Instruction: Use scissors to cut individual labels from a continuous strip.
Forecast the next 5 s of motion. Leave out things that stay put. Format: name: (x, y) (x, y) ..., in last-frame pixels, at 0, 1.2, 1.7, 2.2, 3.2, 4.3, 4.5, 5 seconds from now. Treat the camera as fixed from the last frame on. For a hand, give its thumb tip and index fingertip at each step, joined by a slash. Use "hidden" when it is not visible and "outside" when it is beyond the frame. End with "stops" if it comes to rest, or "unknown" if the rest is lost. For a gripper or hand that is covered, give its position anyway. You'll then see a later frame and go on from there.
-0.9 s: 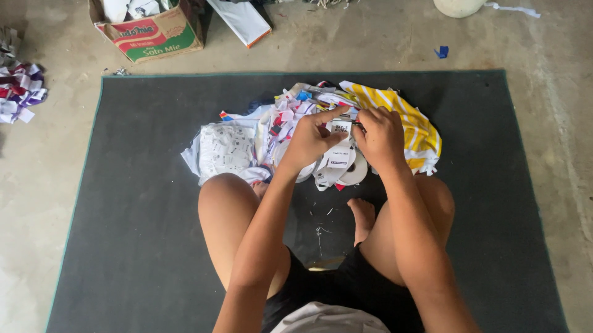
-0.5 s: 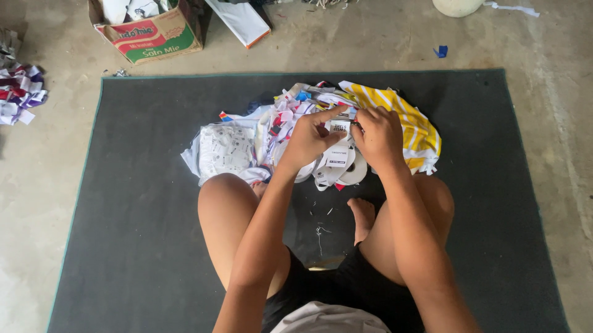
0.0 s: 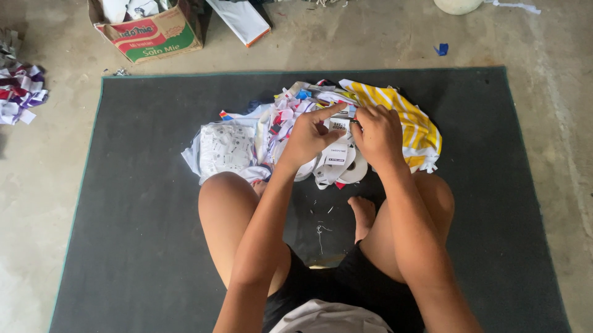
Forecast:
small metal scissors: (352, 117) (397, 104) (420, 101) (416, 103) (408, 107) (375, 119) (373, 117) (368, 119)
white printed label strip: (335, 154) (341, 157) (363, 119) (360, 123) (354, 133) (341, 128) (342, 128) (350, 131)
left hand: (338, 135)/(343, 107) (345, 145)/(353, 116) (304, 153)/(301, 136) (319, 126)/(314, 119) (352, 151)/(344, 110) (341, 130)/(335, 101) (346, 130)/(342, 99) (352, 136)/(350, 103)
right hand: (357, 121)/(361, 126) (372, 114)/(361, 94) (388, 100)/(382, 91) (383, 104)/(377, 98) (376, 110)/(365, 98) (365, 120)/(376, 119) (372, 119)/(383, 118) (367, 123)/(376, 119)

